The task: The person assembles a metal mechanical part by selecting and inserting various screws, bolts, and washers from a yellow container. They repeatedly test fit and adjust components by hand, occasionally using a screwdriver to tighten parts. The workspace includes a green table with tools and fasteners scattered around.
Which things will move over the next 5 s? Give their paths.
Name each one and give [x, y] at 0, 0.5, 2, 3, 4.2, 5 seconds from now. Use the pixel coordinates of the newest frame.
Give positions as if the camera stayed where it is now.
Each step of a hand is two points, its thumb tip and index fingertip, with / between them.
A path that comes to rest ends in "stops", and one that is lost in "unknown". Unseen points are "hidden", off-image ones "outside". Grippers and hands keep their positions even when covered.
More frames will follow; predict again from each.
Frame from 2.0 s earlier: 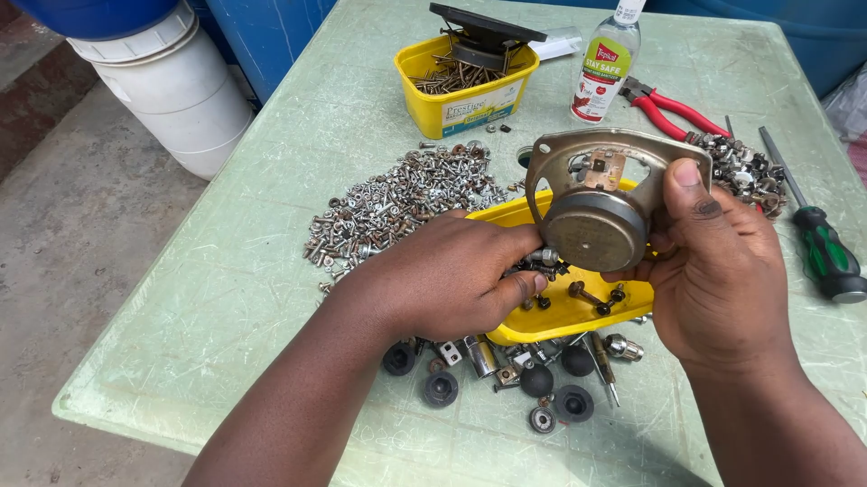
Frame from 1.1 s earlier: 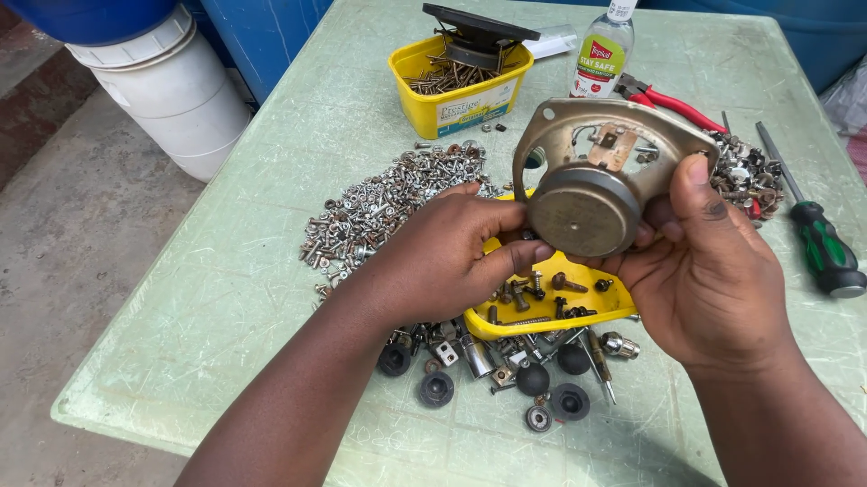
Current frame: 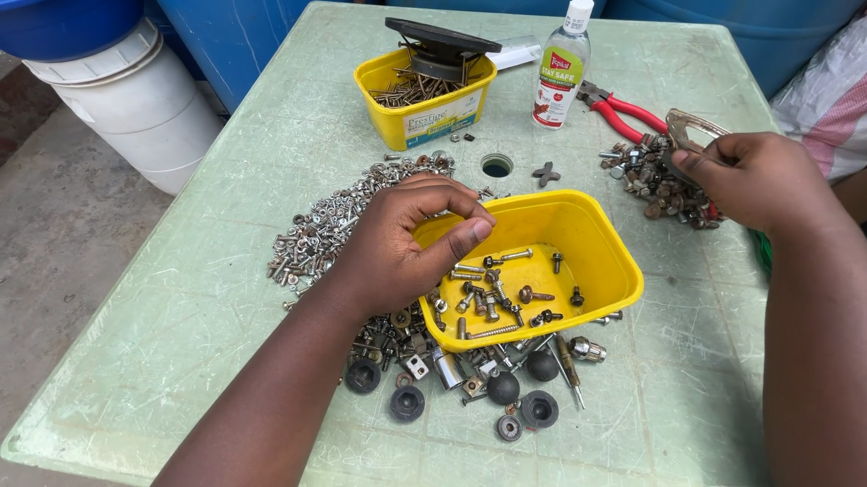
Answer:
small metal speaker frame with magnet: [694, 143] [711, 142] [530, 186] [529, 193] [703, 142] [710, 147]
plain yellow plastic tub for bolts: [528, 271] [528, 271] [545, 283] [537, 299] [529, 307] [529, 307]
bunch of bolts and washer-head screws: hidden [677, 175] [504, 252] [497, 290] [478, 334] [478, 334]
left hand: [483, 229]/[486, 220] [481, 230]/[485, 223] [560, 297]/[511, 218] [547, 310]/[532, 232] [514, 287]/[502, 275] [512, 286]/[502, 276]
right hand: [673, 153]/[711, 192] [751, 101]/[738, 157] [591, 107]/[625, 219] [612, 113]/[539, 144] [706, 129]/[705, 159] [729, 122]/[716, 166]

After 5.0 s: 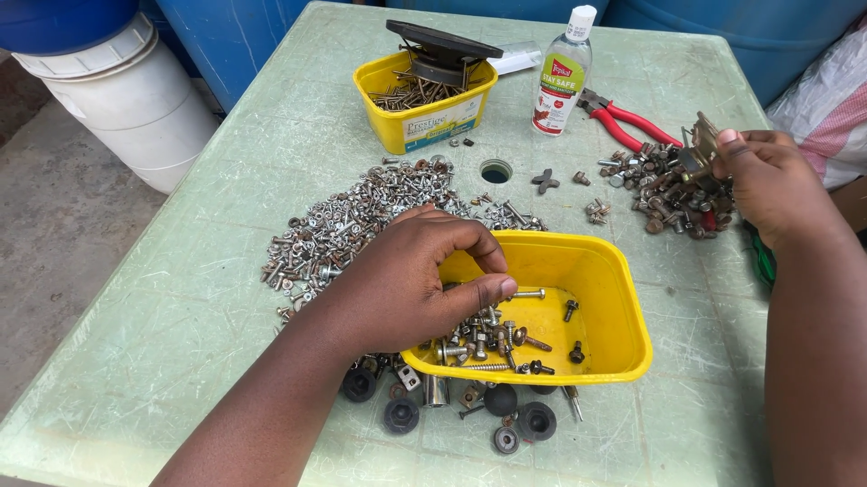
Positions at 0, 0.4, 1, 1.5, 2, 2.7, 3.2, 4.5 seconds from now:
small metal speaker frame with magnet: [703, 153] [731, 151] [787, 117] [813, 92] [745, 117] [513, 200] [605, 183] [540, 210]
plain yellow plastic tub for bolts: [527, 307] [527, 307] [527, 307] [527, 307] [527, 307] [543, 324] [544, 341] [543, 346]
bunch of rusty bolts: [667, 173] [687, 171] [711, 154] [733, 133] [678, 163] [495, 262] [558, 252] [496, 354]
large rusty hex bolt: hidden hidden hidden hidden hidden [539, 247] [653, 227] [582, 254]
left hand: [509, 288]/[499, 277] [510, 288]/[498, 276] [507, 280]/[493, 274] [500, 261]/[493, 254] [501, 250]/[495, 195] [521, 278]/[440, 143] [521, 312]/[525, 266] [550, 299]/[547, 251]
right hand: [723, 129]/[709, 172] [773, 112]/[764, 131] [855, 82]/[808, 130] [851, 93]/[831, 105] unknown

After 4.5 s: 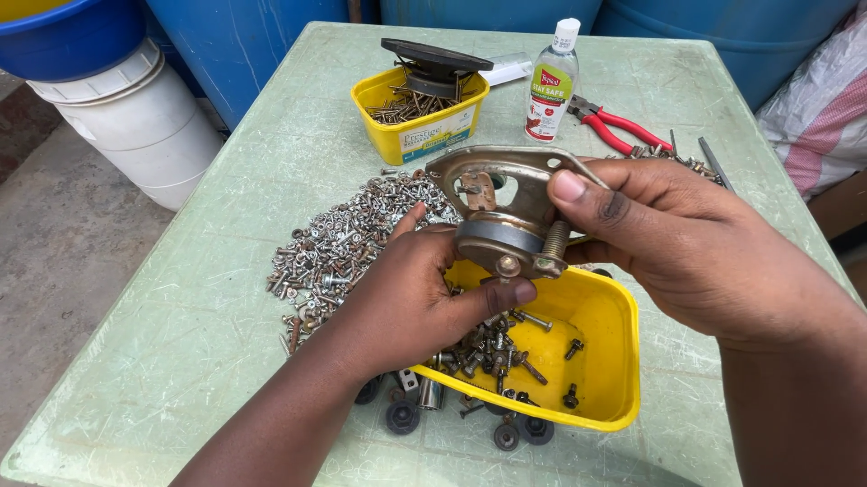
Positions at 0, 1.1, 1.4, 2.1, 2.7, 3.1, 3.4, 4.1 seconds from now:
small metal speaker frame with magnet: [512, 208] [493, 205] [508, 203] [500, 207] [666, 121] [728, 132] [630, 117] [592, 178]
plain yellow plastic tub for bolts: [526, 341] [524, 342] [524, 342] [524, 342] [517, 344] [506, 340] stops
large rusty hex bolt: [553, 249] [498, 253] [520, 261] [492, 260] hidden hidden hidden hidden
left hand: [529, 294]/[529, 250] [511, 264]/[465, 283] [510, 276]/[501, 269] [495, 281]/[476, 295] [499, 278]/[491, 274] [430, 271]/[486, 228] [438, 262]/[481, 233] [437, 262]/[481, 236]
right hand: [565, 182]/[510, 233] [522, 219]/[532, 268] [546, 187]/[531, 237] [530, 197]/[539, 247] [759, 70]/[732, 108] [765, 106]/[744, 131] [653, 124]/[639, 155] [599, 204]/[592, 205]

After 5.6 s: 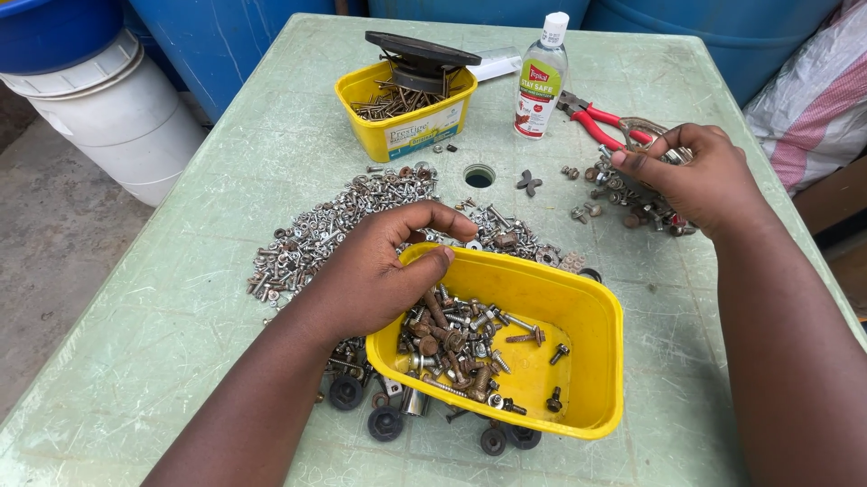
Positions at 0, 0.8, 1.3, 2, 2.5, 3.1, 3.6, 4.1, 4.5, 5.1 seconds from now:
small metal speaker frame with magnet: [653, 143] [676, 134] [671, 139] [723, 103] [684, 139] [577, 242] [518, 245] [510, 237] [587, 204] [519, 216]
bunch of mixed silver bolts and washers: hidden hidden [635, 167] [684, 138] [637, 177] [494, 295] [465, 300] [485, 292] [495, 308] [510, 317]
left hand: [442, 252]/[473, 233] [453, 247]/[470, 233] [452, 246]/[469, 233] [451, 244]/[468, 229] [440, 237]/[470, 220] [446, 273]/[490, 187] [465, 276]/[506, 224] [485, 281]/[501, 268] [479, 320]/[503, 281] [509, 311]/[482, 336]
right hand: [618, 155]/[651, 164] [644, 139]/[679, 142] [628, 161]/[673, 143] [686, 117]/[735, 94] unknown

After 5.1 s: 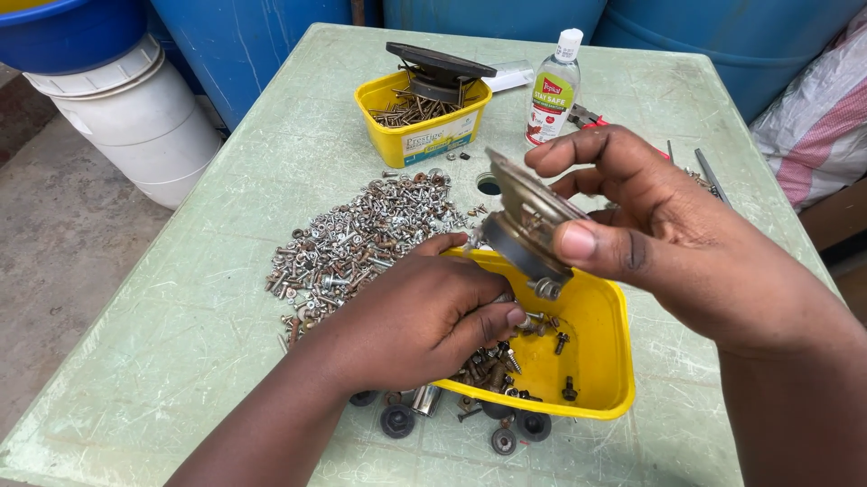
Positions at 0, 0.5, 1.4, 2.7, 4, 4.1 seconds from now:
small metal speaker frame with magnet: [534, 221] [525, 234] [561, 202] [679, 171] [702, 162] [698, 163]
bunch of mixed silver bolts and washers: [522, 319] [472, 348] stops
left hand: [521, 314]/[492, 338] [536, 316]/[511, 234] [553, 325]/[524, 270] [484, 263]/[487, 266] [688, 232]/[646, 218] [721, 231]/[657, 206]
right hand: [576, 233]/[539, 170] [507, 281]/[519, 197] [577, 210]/[564, 158] [647, 174]/[688, 156] [701, 119]/[724, 139] [700, 119]/[721, 139]

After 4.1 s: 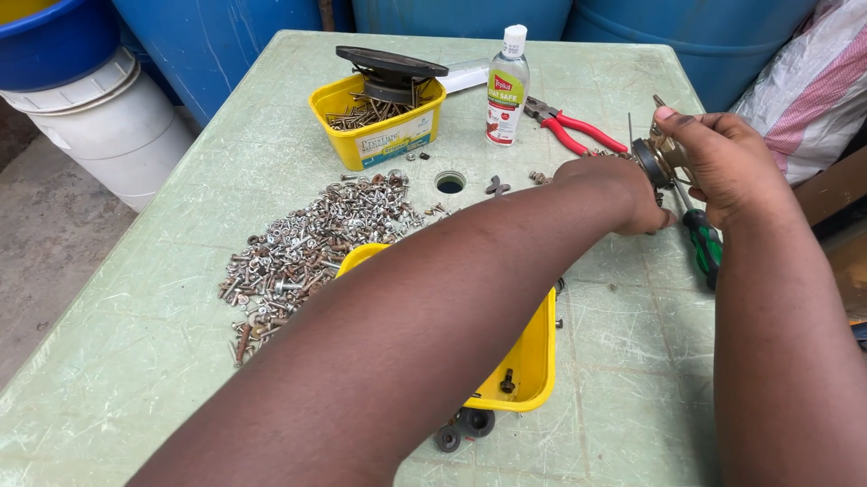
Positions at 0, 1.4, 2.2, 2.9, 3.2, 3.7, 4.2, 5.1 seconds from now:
small metal speaker frame with magnet: [662, 153] [634, 152] [629, 153] [637, 156] [613, 152] [570, 175] [572, 172] [651, 115]
thin metal rod: [630, 131] [568, 24] [624, 107] [595, 111] [577, 113] [530, 118] stops
clump of dark screws and nuts: hidden hidden hidden [592, 207] [592, 207] [552, 215] [551, 211] [616, 168]
left hand: [684, 218]/[626, 197] [489, 77]/[499, 70] [564, 121]/[567, 113] [543, 59]/[563, 56] [401, 123]/[425, 113] [394, 69]/[412, 49] [380, 33]/[382, 14] [448, 146]/[453, 119]
right hand: [660, 110]/[683, 129] [608, 172]/[634, 146] [597, 197]/[623, 163] [614, 193]/[636, 155] [590, 186]/[615, 148] [531, 223]/[575, 149] [537, 209]/[591, 160] [650, 112]/[685, 79]

